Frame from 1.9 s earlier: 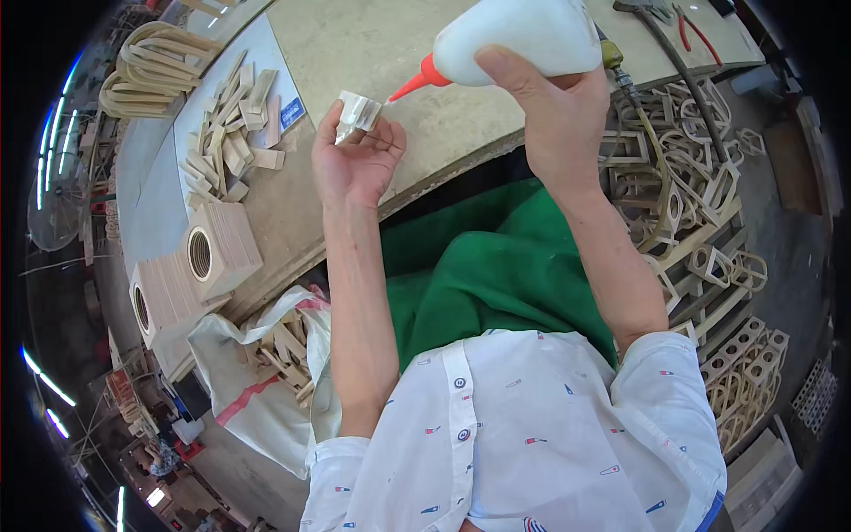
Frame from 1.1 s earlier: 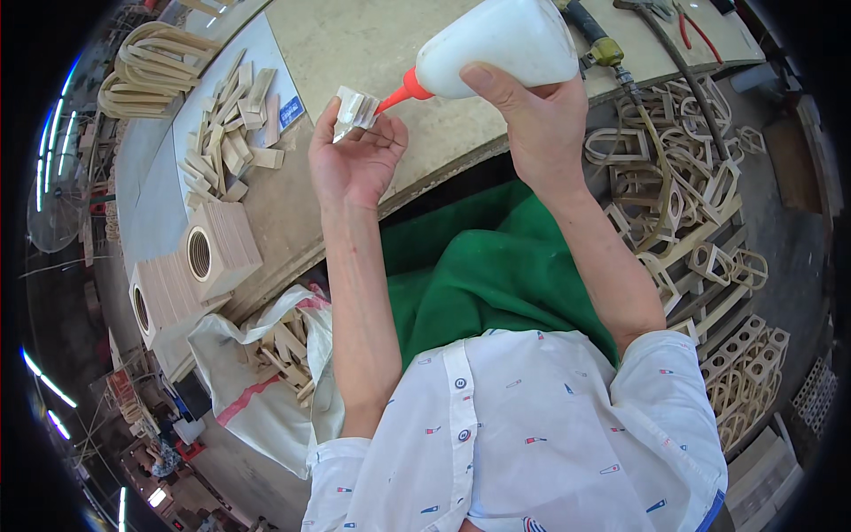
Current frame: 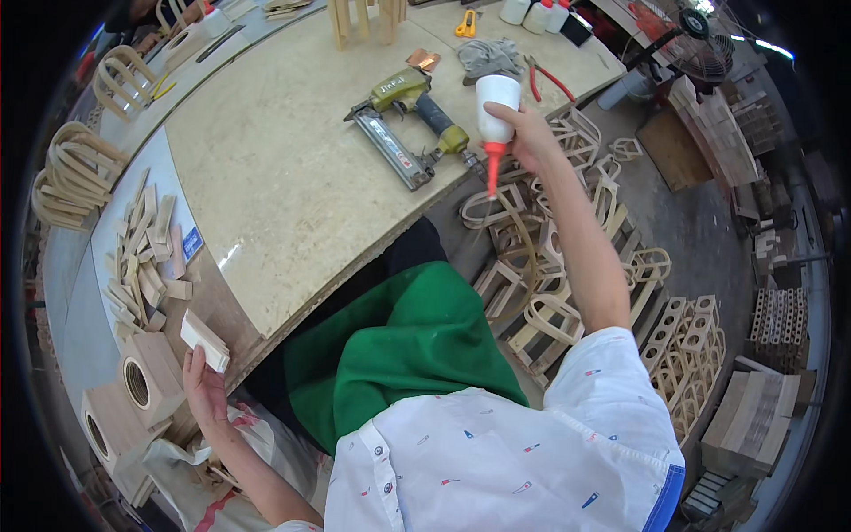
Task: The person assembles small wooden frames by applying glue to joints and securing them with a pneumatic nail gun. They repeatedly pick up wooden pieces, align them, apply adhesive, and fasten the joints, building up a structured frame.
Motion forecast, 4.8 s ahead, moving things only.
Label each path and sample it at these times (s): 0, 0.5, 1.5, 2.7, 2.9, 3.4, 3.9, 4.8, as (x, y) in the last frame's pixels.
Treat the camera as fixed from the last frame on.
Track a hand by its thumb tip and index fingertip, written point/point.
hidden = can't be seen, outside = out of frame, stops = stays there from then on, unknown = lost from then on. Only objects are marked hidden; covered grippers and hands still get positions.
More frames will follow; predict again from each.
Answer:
white glue bottle with red nozzle: (497, 112) (492, 91) (476, 100) stops
green pneumatic nail gun: (406, 113) (406, 113) (406, 113) (387, 122) (387, 123) (384, 119) (390, 122) (391, 117)
arched wooden frame: (366, 16) (366, 16) (366, 16) (366, 16) outside outside (178, 95) hidden
arched wooden frame: (368, 24) (368, 24) (368, 24) (368, 24) outside (320, 16) (202, 121) (214, 121)
left hand: (195, 351)/(198, 339) (216, 340)/(216, 333) (223, 348)/(187, 334) (317, 64)/(288, 46) (350, 27)/(325, 16) (308, 47)/(288, 43) (179, 163)/(158, 154) unknown
right hand: (488, 106)/(488, 103) (497, 101)/(501, 85) (443, 124)/(450, 98) (415, 145)/(421, 113) (415, 150)/(423, 117) (416, 148)/(423, 114) (418, 139)/(425, 109) (415, 129)/(424, 104)

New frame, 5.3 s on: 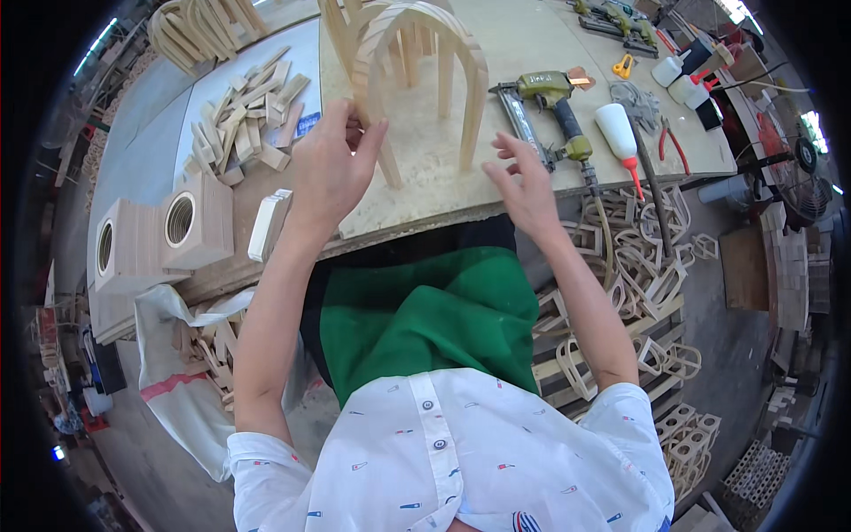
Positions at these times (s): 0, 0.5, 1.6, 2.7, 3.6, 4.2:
arched wooden frame: (419, 80) (435, 92) (414, 102) (389, 77) (386, 81) (387, 89)
short wooden strip: hidden hidden (431, 196) (427, 174) stops
left hand: (381, 127)/(360, 121) (267, 218)/(251, 206) (385, 186)/(379, 160) (413, 195)/(417, 171) (410, 195)/(419, 173) (413, 193)/(411, 185)
right hand: (488, 165)/(501, 134) (471, 162)/(475, 152) (451, 198)/(445, 186) (444, 176)/(441, 164) stops

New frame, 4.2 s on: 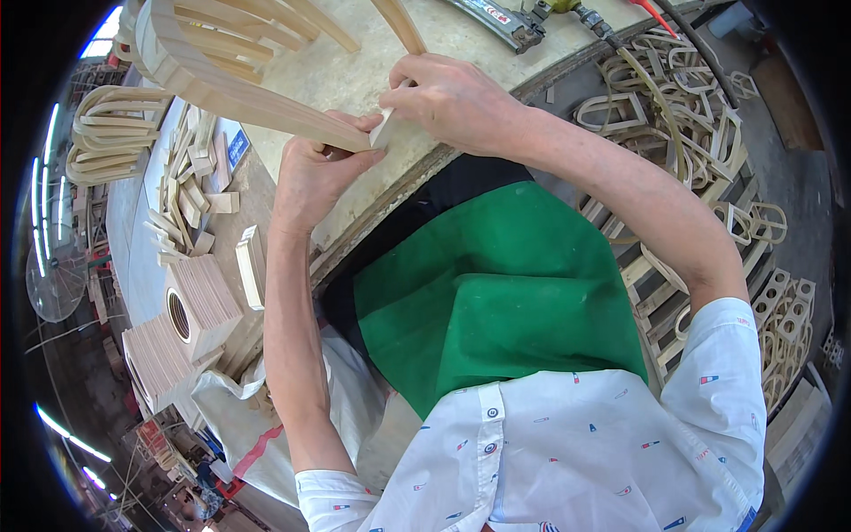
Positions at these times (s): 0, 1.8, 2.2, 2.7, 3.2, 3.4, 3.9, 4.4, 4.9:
green pneumatic nail gun: (519, 16) hidden (472, 175) (471, 178) (469, 177) (471, 178) (470, 178) (537, 97) (522, 95)
arched wooden frame: (259, 66) (301, 65) (300, 69) (296, 69) (293, 76) (294, 81) (290, 76) (265, 32) (261, 39)
short wooden strip: (383, 125) (404, 95) (403, 96) (402, 98) (401, 100) (403, 99) (402, 97) (395, 104) (393, 108)
left hand: (377, 153)/(368, 145) (379, 147)/(375, 125) (378, 148)/(374, 126) (373, 151)/(373, 130) (375, 152)/(376, 125) (376, 151)/(378, 121) (374, 153)/(373, 129) (383, 88)/(380, 44) (403, 90)/(406, 59)

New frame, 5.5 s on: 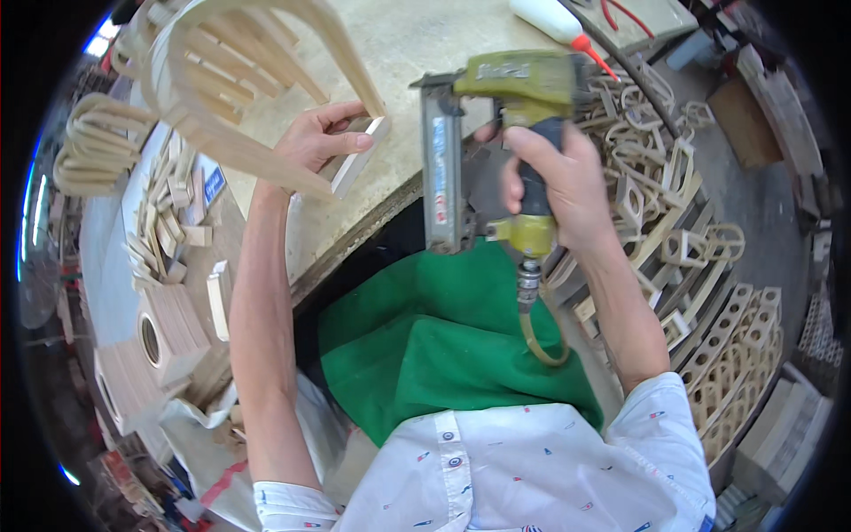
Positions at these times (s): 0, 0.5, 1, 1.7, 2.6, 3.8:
green pneumatic nail gun: (503, 120) (463, 143) (452, 147) (449, 167) (445, 166) (436, 60)
arched wooden frame: (253, 90) (279, 84) (274, 89) (256, 100) (245, 80) (286, 82)
short wooden strip: (359, 156) (362, 148) (363, 152) (357, 153) (356, 150) (348, 139)
left hand: (370, 139)/(371, 108) (374, 137)/(376, 108) (375, 138)/(377, 107) (371, 134)/(372, 103) (368, 134)/(372, 104) (285, 188)/(267, 181)
right hand: (515, 126)/(495, 129) (496, 161)/(477, 121) (483, 158)/(449, 129) (477, 178)/(443, 146) (473, 178)/(447, 151) (409, 90)/(404, 50)

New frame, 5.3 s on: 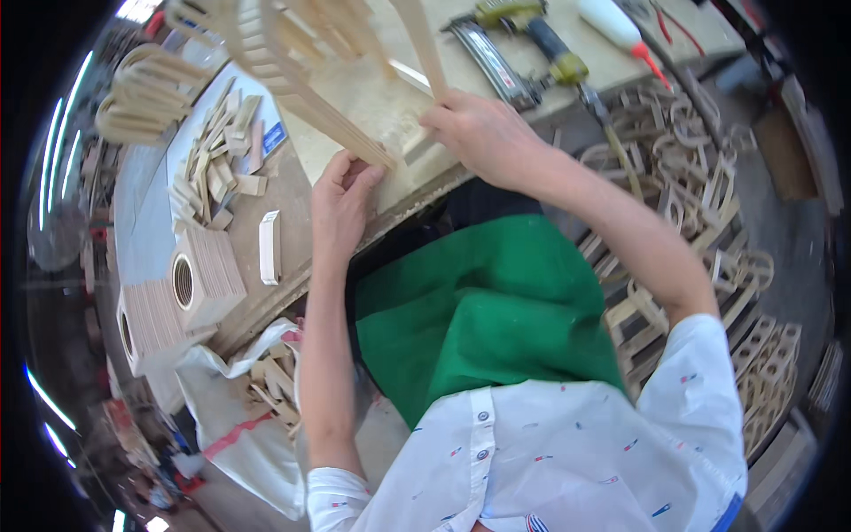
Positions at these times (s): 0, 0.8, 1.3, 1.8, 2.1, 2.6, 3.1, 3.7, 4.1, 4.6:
green pneumatic nail gun: (516, 37) (516, 37) (516, 37) (516, 37) (520, 34) (537, 165) (479, 201) (474, 201) (475, 204) (488, 199)
short wooden strip: (419, 146) (405, 146) (406, 149) (426, 132) stops
left hand: (377, 166)/(375, 147) (403, 176)/(397, 141) (401, 174)/(401, 146) (400, 176)/(401, 149) (400, 172)/(401, 145) (400, 172)/(399, 145) (399, 170)/(399, 142) (400, 172)/(401, 142) (399, 173)/(402, 141) (385, 171)/(394, 136)
right hand: (441, 133)/(436, 123) (425, 141)/(421, 129) (423, 144)/(418, 130) (537, 14)/(556, 13) (534, 35)/(544, 39) (560, 168)/(539, 166) (494, 211)/(479, 203) (490, 214)/(474, 206) (490, 213)/(474, 208) (502, 206)/(485, 198)

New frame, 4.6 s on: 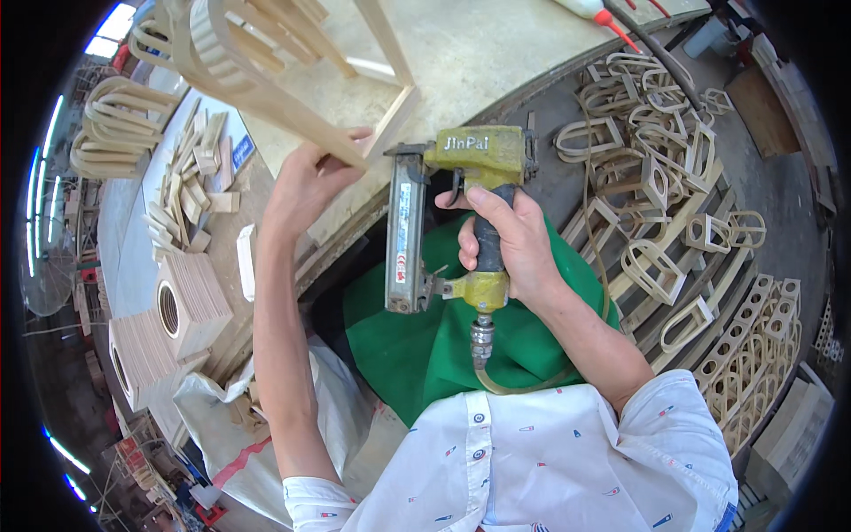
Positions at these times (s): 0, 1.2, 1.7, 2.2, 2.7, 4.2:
green pneumatic nail gun: (463, 184) (491, 112) (487, 113) (522, 69) (475, 136) (493, 25)
arched wooden frame: (293, 69) (271, 63) (275, 61) (296, 75) (305, 82) (297, 68)
short wooden strip: (374, 70) (358, 69) (355, 65) (351, 63) (351, 65) (373, 75)
left hand: (354, 172)/(359, 135) (396, 115)/(396, 78) (397, 116)/(395, 80) (406, 116)/(404, 74) (405, 112)/(404, 74) (357, 95)/(355, 75)
right hand: (478, 188)/(460, 184) (501, 120)/(483, 120) (499, 122)/(483, 125) (539, 106)/(524, 94) (513, 146)/(477, 113) (512, 56)/(514, 28)

